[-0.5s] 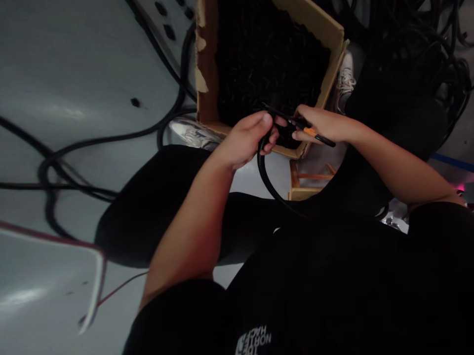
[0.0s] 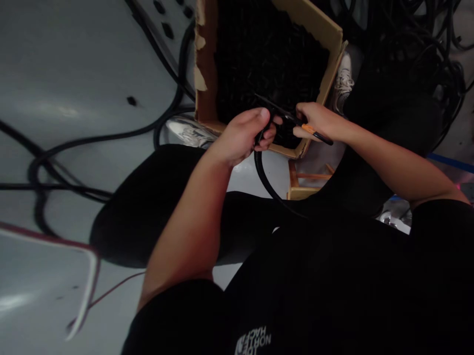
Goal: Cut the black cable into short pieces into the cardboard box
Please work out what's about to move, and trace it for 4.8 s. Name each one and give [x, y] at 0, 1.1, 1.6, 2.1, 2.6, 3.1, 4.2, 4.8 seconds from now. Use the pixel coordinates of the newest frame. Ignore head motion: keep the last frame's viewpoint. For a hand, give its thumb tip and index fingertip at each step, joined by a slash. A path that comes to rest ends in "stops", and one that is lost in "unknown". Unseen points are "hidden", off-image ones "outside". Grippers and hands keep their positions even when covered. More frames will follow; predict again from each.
scissors with orange and black handles: [295, 120] [294, 121] [292, 124] [295, 123] [299, 115] [294, 118] [290, 130] [292, 125]
left hand: [277, 101]/[271, 123] [286, 106]/[279, 128] [283, 104]/[270, 126] [284, 102]/[269, 127] [268, 95]/[270, 115] [277, 99]/[272, 120] [279, 118]/[268, 131] [258, 106]/[261, 119]
right hand: [289, 132]/[297, 124] [285, 133]/[289, 124] [289, 133]/[293, 125] [297, 133]/[299, 129] [294, 127]/[298, 122] [288, 131]/[293, 124] [287, 140]/[288, 131] [284, 138]/[290, 130]

